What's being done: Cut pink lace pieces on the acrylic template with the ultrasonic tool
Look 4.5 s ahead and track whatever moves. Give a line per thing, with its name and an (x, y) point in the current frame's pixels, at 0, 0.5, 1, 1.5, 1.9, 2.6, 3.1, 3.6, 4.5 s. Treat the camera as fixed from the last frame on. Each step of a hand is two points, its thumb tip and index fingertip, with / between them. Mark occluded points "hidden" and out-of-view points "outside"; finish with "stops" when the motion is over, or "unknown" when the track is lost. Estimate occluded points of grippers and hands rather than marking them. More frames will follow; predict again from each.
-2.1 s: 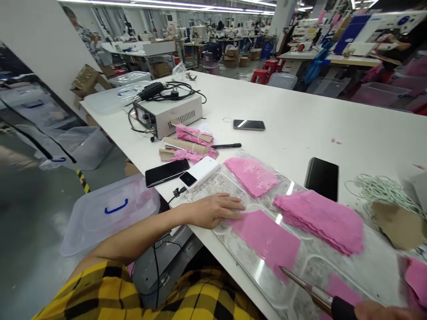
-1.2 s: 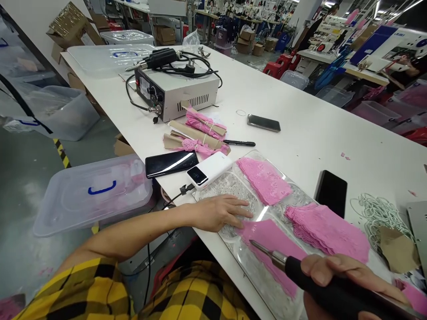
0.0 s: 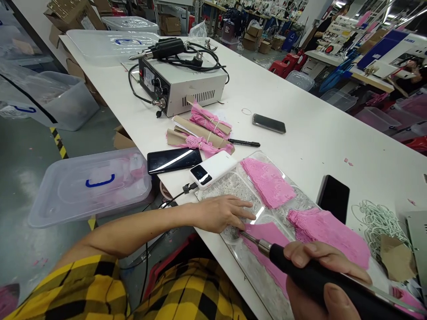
black ultrasonic cutting tool: (327, 284) (340, 283) (342, 281) outside (423, 298) (426, 301) outside outside outside
left hand: (231, 220)/(243, 233) (227, 218)/(240, 231) (227, 219)/(239, 231) (256, 236)/(270, 239) (267, 244)/(272, 240) (267, 244)/(270, 240) (267, 245)/(280, 244) (293, 279)/(305, 269) (296, 283)/(308, 272)
right hand: (331, 280)/(325, 267) (343, 275)/(342, 262) (324, 260)/(326, 257) (399, 276)/(406, 268) (380, 262)/(382, 253) (373, 259)/(375, 254) outside outside outside

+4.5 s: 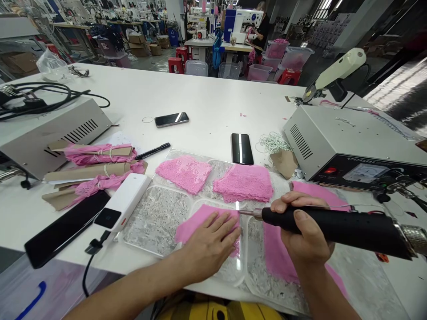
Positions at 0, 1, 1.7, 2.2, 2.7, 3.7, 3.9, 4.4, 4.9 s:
black ultrasonic cutting tool: (327, 226) (332, 242) (333, 250) (325, 241) (299, 225) (277, 217) (270, 215) (246, 217) (240, 220)
left hand: (236, 246)/(241, 228) (232, 272)/(240, 256) (232, 279)/(240, 267) (222, 266)/(230, 252) (199, 240)/(208, 226) (182, 251)/(192, 236) (181, 253)/(190, 238) (175, 262)/(185, 247) (176, 262)/(183, 246)
right hand: (296, 212)/(296, 207) (303, 230)/(300, 222) (314, 244)/(303, 230) (314, 233)/(306, 220) (277, 213)/(277, 206) (254, 205)/(256, 203) (250, 205)/(252, 199) (226, 207)/(228, 202) (223, 211)/(224, 205)

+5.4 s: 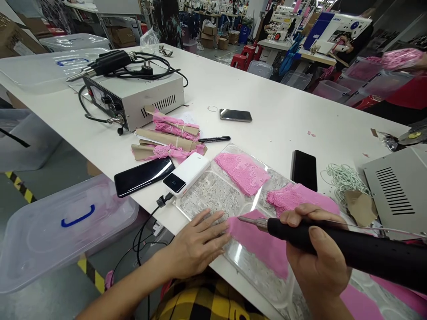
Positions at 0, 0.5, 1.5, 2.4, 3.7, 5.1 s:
black ultrasonic cutting tool: (337, 245) (346, 256) (331, 251) outside outside outside
left hand: (222, 248)/(232, 236) (219, 251)/(231, 238) (222, 253)/(233, 235) (328, 306)/(340, 299) (331, 313)/(339, 293) (336, 314)/(343, 294)
right hand: (308, 226)/(311, 221) (312, 232)/(314, 224) (292, 226)/(297, 223) outside outside outside

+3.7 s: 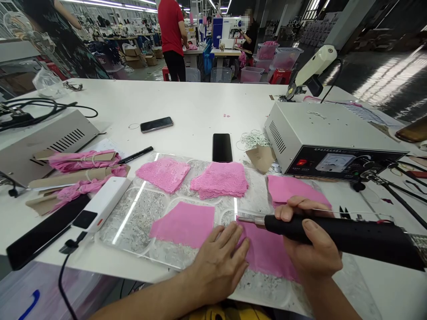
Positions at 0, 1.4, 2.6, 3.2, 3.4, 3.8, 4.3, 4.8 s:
black ultrasonic cutting tool: (330, 233) (329, 233) (419, 264) outside outside outside outside outside
left hand: (247, 261)/(250, 241) (248, 260)/(251, 240) (256, 262)/(264, 245) (251, 265)/(263, 255) (250, 270)/(261, 259) stops
right hand: (303, 219)/(299, 207) (300, 220)/(299, 213) (384, 244)/(383, 234) (415, 260)/(411, 249) (423, 272)/(417, 259) (410, 267)/(409, 255) outside outside

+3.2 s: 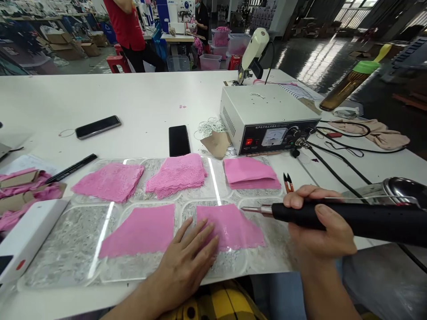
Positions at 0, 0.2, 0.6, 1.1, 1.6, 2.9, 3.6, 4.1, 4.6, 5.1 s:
black ultrasonic cutting tool: (340, 219) (337, 223) (335, 223) (354, 234) (364, 238) (304, 223) (292, 214) (274, 216) (263, 221) (257, 218)
left hand: (210, 253)/(220, 239) (209, 258)/(218, 244) (209, 258)/(219, 242) (209, 256)/(220, 243) (209, 257)/(219, 244) (197, 269)/(204, 248) (199, 272)/(206, 249) (199, 278)/(205, 253) (201, 282)/(204, 256) (201, 282)/(205, 256)
right hand: (315, 208)/(312, 200) (319, 215)/(316, 206) (312, 214)/(311, 205) (333, 224)/(328, 215) (340, 229)/(335, 219) (294, 216)/(293, 206) (279, 208)/(280, 205) (259, 208)/(261, 201) (253, 213)/(252, 205) (244, 212)/(244, 207)

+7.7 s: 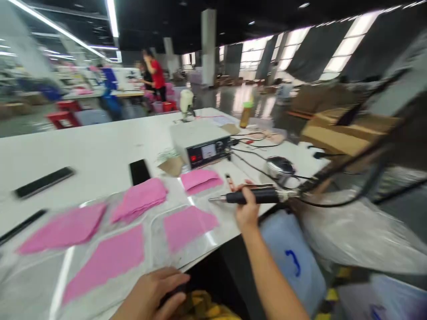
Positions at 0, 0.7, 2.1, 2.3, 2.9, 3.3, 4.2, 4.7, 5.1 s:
black ultrasonic cutting tool: (252, 196) (231, 208) (199, 221) stops
pink lace piece: (107, 260) (107, 260) (107, 260) (107, 260) (111, 283) (113, 277) (70, 244) hidden hidden
pink lace piece: (188, 227) (188, 227) (131, 257) (124, 265) (107, 280) (106, 277) (55, 249) (39, 247) (39, 247)
left hand: (177, 301)/(186, 287) (219, 316)/(215, 319) (92, 261)/(98, 267) (81, 284)/(85, 288) (71, 313)/(75, 302) (72, 313)/(81, 311) (31, 258)/(37, 255) (127, 220)/(127, 216) unknown
right hand: (242, 189)/(247, 185) (245, 200)/(246, 191) unknown

